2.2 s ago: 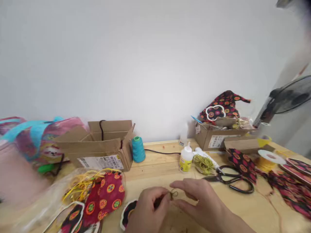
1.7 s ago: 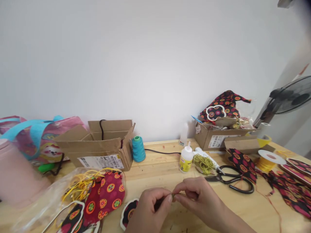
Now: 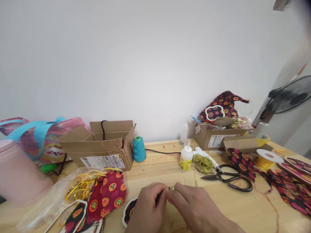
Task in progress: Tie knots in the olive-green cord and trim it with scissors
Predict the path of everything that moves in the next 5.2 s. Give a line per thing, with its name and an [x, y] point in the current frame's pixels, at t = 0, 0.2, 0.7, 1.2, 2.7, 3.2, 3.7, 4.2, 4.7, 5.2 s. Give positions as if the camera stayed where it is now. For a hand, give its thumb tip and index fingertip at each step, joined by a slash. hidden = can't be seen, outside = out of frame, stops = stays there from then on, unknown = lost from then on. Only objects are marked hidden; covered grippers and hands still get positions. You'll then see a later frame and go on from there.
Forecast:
olive-green cord: [170, 188] [177, 199] [169, 189] [170, 193] [168, 190] [166, 191] [167, 186] [168, 189] [168, 193] [166, 187]
left hand: [167, 188]/[170, 201] [171, 198]/[175, 213] [166, 188]/[167, 205] [171, 192]/[169, 213] [164, 191]/[162, 211] [166, 192]/[166, 208] [162, 188]/[163, 205] [165, 188]/[166, 207] [166, 193]/[172, 201] [163, 186]/[163, 204]
right hand: [173, 199]/[171, 203] [175, 188]/[173, 194] [174, 195]/[174, 202] [172, 189]/[172, 193] [168, 183]/[168, 192] [174, 194]/[172, 205] [167, 186]/[170, 195] [171, 184]/[170, 191] [171, 187]/[170, 193] [169, 186]/[170, 194]

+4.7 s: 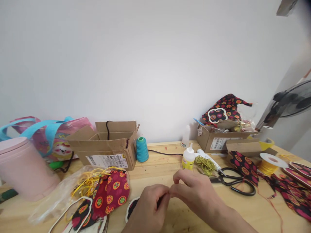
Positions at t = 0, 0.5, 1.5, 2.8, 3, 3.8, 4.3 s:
olive-green cord: [170, 193] [168, 187] [167, 184] [170, 190] [170, 187] [177, 197] [174, 194]
left hand: [169, 193]/[174, 201] [165, 186]/[166, 203] [164, 184]/[165, 197] [168, 189]/[171, 203] [167, 187]/[168, 202] [172, 196]/[165, 211] [171, 193]/[171, 211]
right hand: [174, 187]/[172, 193] [171, 186]/[172, 194] [173, 190]/[172, 199] [175, 191]/[171, 196] [177, 190]/[174, 196] [177, 179]/[178, 187] [175, 179]/[176, 187]

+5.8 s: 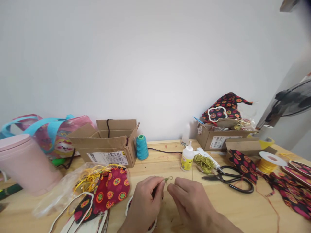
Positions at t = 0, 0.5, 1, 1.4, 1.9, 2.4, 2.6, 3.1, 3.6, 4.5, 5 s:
olive-green cord: [168, 179] [175, 189] [173, 186] [167, 181] [171, 188] [169, 184] [167, 180] [172, 186] stops
left hand: [164, 181]/[166, 189] [172, 189]/[174, 201] [172, 188]/[178, 192] [166, 181]/[168, 191] [170, 188]/[174, 198] [166, 184]/[167, 197] [165, 181]/[167, 193] [170, 189]/[171, 201] [170, 189]/[173, 200] [169, 185]/[174, 196] [171, 186]/[173, 196]
right hand: [175, 194]/[172, 202] [172, 182]/[173, 191] [171, 183]/[171, 190] [173, 184]/[172, 192] [177, 185]/[176, 197] [169, 184]/[172, 194] [172, 189]/[170, 199] [173, 179]/[172, 190] [171, 188]/[170, 191] [171, 188]/[171, 194] [171, 192]/[172, 193]

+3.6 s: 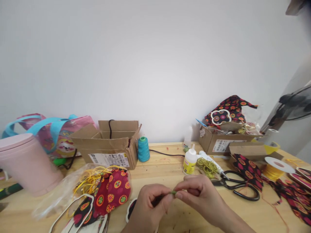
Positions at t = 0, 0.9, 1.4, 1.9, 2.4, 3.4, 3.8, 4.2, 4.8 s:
olive-green cord: [173, 193] [174, 192] [175, 192] [174, 192] [172, 186] [177, 195] [171, 185] [177, 195] [172, 185]
left hand: [173, 194]/[175, 205] [172, 189]/[176, 201] [173, 191]/[176, 201] [171, 188]/[174, 199] [169, 187]/[171, 196] [174, 192]/[176, 208] [168, 184]/[169, 196] [174, 194]/[174, 210] [169, 186]/[171, 196]
right hand: [174, 193]/[172, 196] [173, 193]/[174, 199] [173, 197]/[175, 198] [172, 196]/[172, 198] [175, 187]/[171, 189] [171, 187]/[171, 195] [177, 192]/[174, 201] [177, 186]/[175, 192] [177, 193]/[173, 200]

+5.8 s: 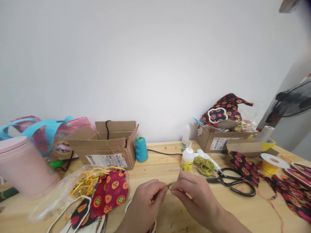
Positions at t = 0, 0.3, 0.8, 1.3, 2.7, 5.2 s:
olive-green cord: [170, 185] [174, 193] [174, 191] [177, 193] [164, 179] [172, 190]
black scissors: [230, 182] [230, 182] [230, 182] [227, 179] [250, 184] [238, 197]
dark floral fabric piece: [244, 167] [244, 167] [244, 167] [244, 167] [253, 179] [230, 196]
left hand: [167, 188]/[169, 195] [170, 194]/[168, 209] [171, 192]/[173, 207] [174, 194]/[175, 205] [162, 183]/[165, 186] unknown
right hand: [174, 188]/[172, 194] [173, 185]/[174, 191] [180, 194]/[181, 199] [265, 198]/[245, 193] [256, 191]/[254, 182] [176, 192]/[171, 189]

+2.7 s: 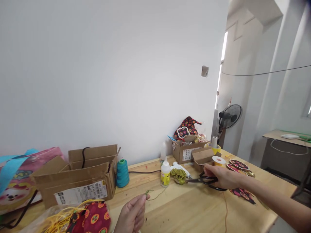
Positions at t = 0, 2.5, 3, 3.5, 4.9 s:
olive-green cord: [148, 193] [155, 200] [159, 205] [157, 200] [155, 197]
black scissors: [207, 181] [203, 195] stops
dark floral fabric piece: [208, 176] [196, 195] stops
right hand: [211, 185]/[208, 178] [158, 201]/[154, 199] [158, 202]/[157, 204] [159, 197]/[158, 200] [161, 197]/[159, 201]

